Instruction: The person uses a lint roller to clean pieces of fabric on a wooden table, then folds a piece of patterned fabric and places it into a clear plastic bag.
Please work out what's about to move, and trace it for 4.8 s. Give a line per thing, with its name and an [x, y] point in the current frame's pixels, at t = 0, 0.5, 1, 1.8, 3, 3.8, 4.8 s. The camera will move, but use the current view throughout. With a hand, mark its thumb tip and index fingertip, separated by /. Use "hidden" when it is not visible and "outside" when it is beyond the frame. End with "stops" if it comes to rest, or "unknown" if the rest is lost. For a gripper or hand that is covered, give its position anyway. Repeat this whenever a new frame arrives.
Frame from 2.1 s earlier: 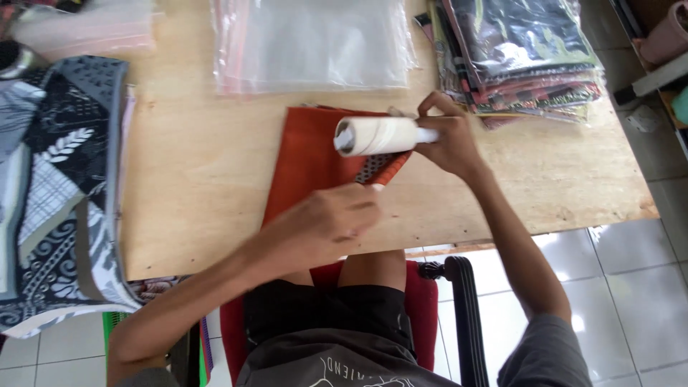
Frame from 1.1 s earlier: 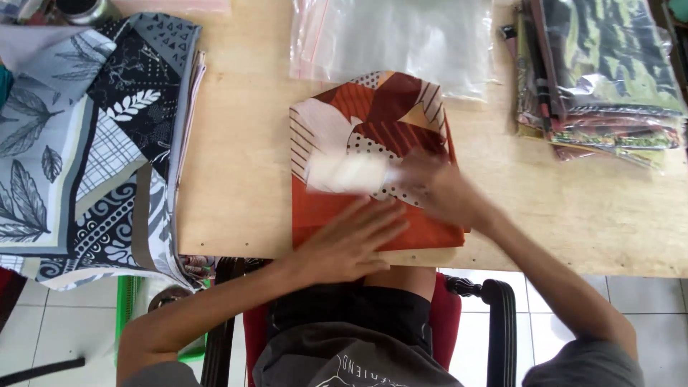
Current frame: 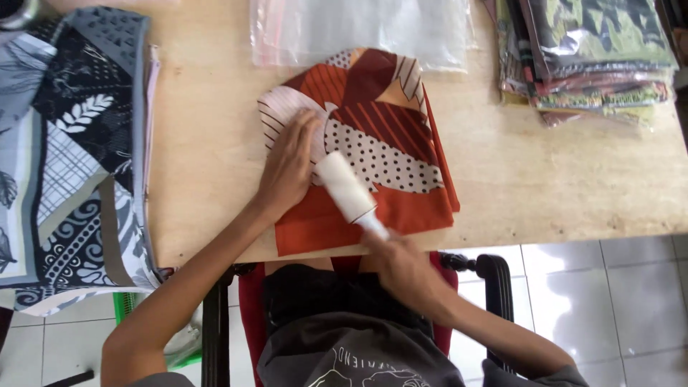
white lint roller: [350, 195] [351, 219] [436, 210] [410, 28] [482, 203] [422, 120] [424, 274]
orange patterned fabric: [360, 156] [360, 159] [356, 158] [363, 158] [353, 181] stops
left hand: [302, 149]/[323, 122] [308, 144]/[322, 127] [308, 144]/[321, 127] [291, 118]/[269, 102] [317, 278]/[312, 215] [316, 254]/[312, 198] [311, 276]/[310, 267]
right hand: [379, 256]/[363, 241] [379, 273]/[365, 269] [449, 274]/[429, 271] [411, 87]/[420, 82] [468, 238]/[460, 227] [437, 167]/[435, 164] [453, 270]/[439, 238]

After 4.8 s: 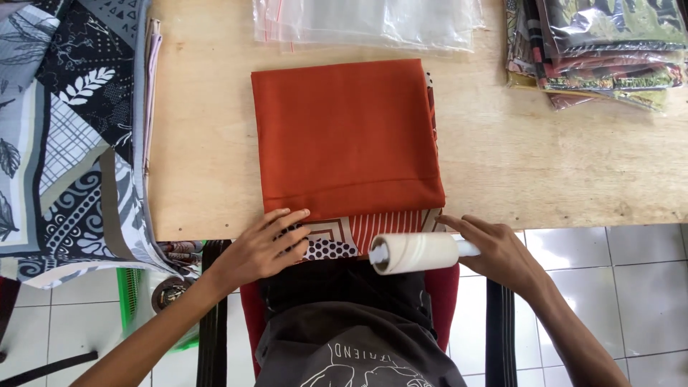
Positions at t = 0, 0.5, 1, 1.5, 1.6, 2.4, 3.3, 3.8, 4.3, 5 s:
white lint roller: [421, 253] [424, 159] [449, 154] [446, 176] [485, 167] outside outside stops
orange patterned fabric: [348, 156] [343, 140] [339, 139] [338, 132] [339, 132] [340, 137] [348, 132] [347, 116] [335, 115] [374, 166]
clear plastic zip bag: [365, 22] [365, 22] [365, 22] [365, 22] [365, 22] [365, 22] [365, 22] [365, 22] outside outside
left hand: [308, 252]/[307, 243] [295, 195]/[295, 194] [311, 209]/[316, 203] [308, 218]/[312, 205] [316, 220]/[315, 201] [367, 218]/[383, 193] [350, 194]/[347, 192] outside outside [257, 33]/[251, 36]
right hand: [452, 253]/[438, 219] [444, 194]/[445, 194] [462, 229]/[450, 219] [447, 245]/[433, 236] [470, 240]/[451, 235] [502, 50]/[489, 52] [359, 206]/[366, 186] [352, 135]/[357, 132] [338, 115]/[356, 106] [384, 177]/[414, 173]

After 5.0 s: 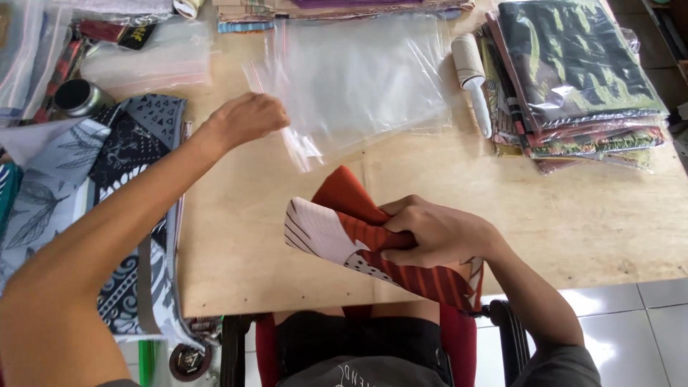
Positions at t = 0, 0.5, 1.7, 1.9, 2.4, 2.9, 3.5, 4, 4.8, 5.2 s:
orange patterned fabric: [376, 242] [338, 267] [535, 281] [525, 270] [383, 329] [446, 301] [425, 309] [340, 252] [333, 192] [307, 199]
clear plastic zip bag: [360, 86] [377, 134] [306, 272] [304, 274] [312, 270] [313, 290] [312, 290] [329, 263] [340, 254] [306, 259]
left hand: [273, 120]/[268, 123] [253, 63]/[252, 68] [372, 303]/[366, 307] [373, 280]/[366, 290] [368, 264]/[370, 266] [350, 252]/[379, 239] [360, 239]/[400, 213] [372, 247]/[418, 232] [306, 301]/[362, 268] [300, 261]/[325, 246]
right hand: [385, 252]/[412, 247] [356, 278]/[382, 270] [567, 339]/[603, 357] [545, 339]/[561, 354] [421, 357]/[435, 351] [475, 310]/[484, 309] [413, 300]/[429, 302] [339, 265]/[329, 265] [315, 165]/[321, 171] [273, 177]/[276, 163]

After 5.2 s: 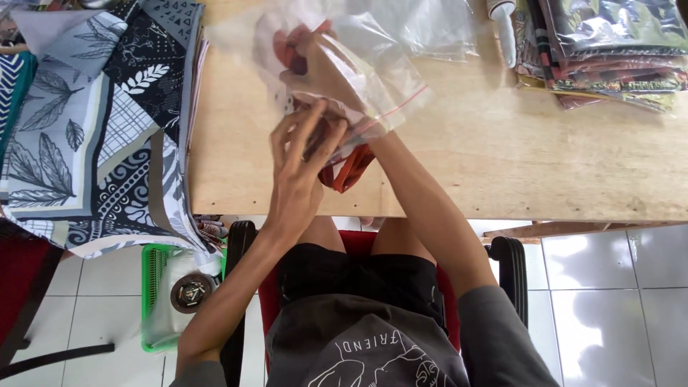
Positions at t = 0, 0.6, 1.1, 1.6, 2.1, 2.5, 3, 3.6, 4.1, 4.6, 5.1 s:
orange patterned fabric: [320, 105] [318, 72] [319, 125] [349, 92] [356, 105] [349, 104] [334, 112] [346, 109] [325, 110] [330, 109] [331, 121]
clear plastic zip bag: [328, 75] [322, 78] [323, 128] [354, 101] [357, 114] [356, 116] [335, 114] [344, 121] [323, 121] [328, 123] [329, 132]
left hand: [310, 154]/[339, 123] [315, 187]/[367, 153] [334, 219]/[357, 182] [330, 219]/[375, 177] [326, 225]/[370, 184] [329, 204]/[353, 161] [308, 207]/[341, 159] [315, 219]/[353, 169] [310, 214]/[338, 165] [307, 223]/[345, 177] [305, 226]/[320, 171]
right hand: [289, 76]/[292, 62] [299, 71]/[286, 41] [297, 100]/[299, 88] [323, 65]/[321, 71] [358, 60]/[354, 61] [325, 104]/[342, 102] [304, 115]/[295, 102] [315, 83]/[307, 71] [270, 106]/[260, 78] [322, 93]/[312, 67] [292, 149]/[293, 148]

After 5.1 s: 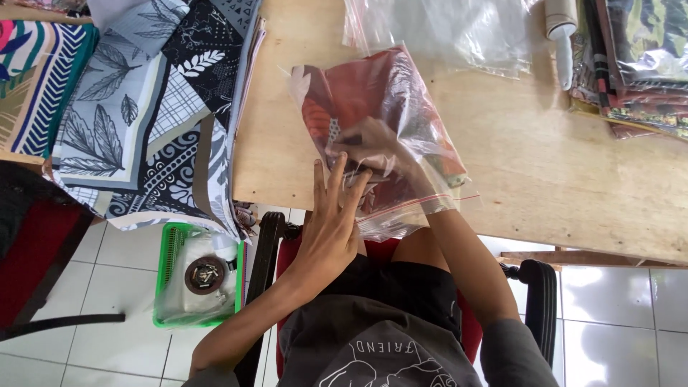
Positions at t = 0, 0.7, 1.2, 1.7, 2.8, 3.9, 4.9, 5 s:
orange patterned fabric: [374, 127] [372, 115] [370, 122] [366, 119] [359, 121] [365, 122] [376, 88] [394, 126]
clear plastic zip bag: [382, 140] [377, 136] [375, 134] [376, 134] [362, 138] [369, 136] [393, 89] [406, 127]
left hand: [344, 229]/[370, 177] [329, 238]/[382, 187] [350, 247]/[387, 201] [342, 238]/[404, 199] [360, 140]/[350, 100] [353, 263]/[370, 203] outside [477, 78]/[487, 21]
right hand: [333, 150]/[332, 149] [319, 116]/[312, 84] [319, 174]/[315, 139] [308, 111]/[306, 84] [375, 132]/[370, 103] [399, 219]/[390, 172] [537, 112]/[515, 121] [507, 140]/[494, 151]

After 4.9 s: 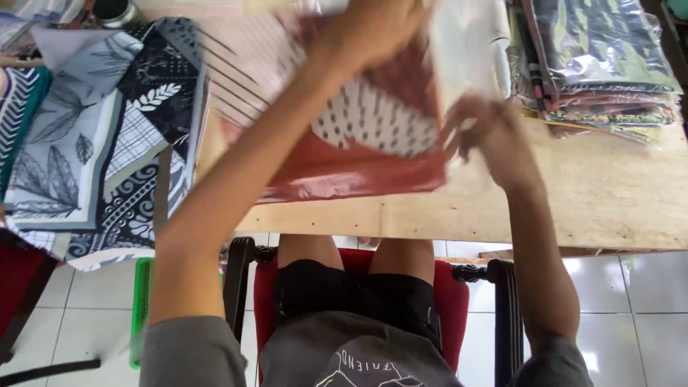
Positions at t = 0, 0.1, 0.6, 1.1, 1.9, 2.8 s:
orange patterned fabric: [328, 108] [349, 141] [349, 143] [350, 142] [349, 147] [350, 161]
clear plastic zip bag: [344, 108] [359, 142] [362, 145] [361, 143] [361, 149] [365, 162]
left hand: [427, 2]/[415, 12] [417, 92]/[418, 42] [446, 156]/[456, 128] [444, 159]/[449, 121] [448, 174]/[447, 115] [373, 303]/[393, 243]
right hand: [466, 121]/[448, 130] [452, 147]/[443, 158] [415, 197]/[433, 166] [410, 195]/[436, 161] [401, 246]/[435, 198] [461, 235]/[462, 216]

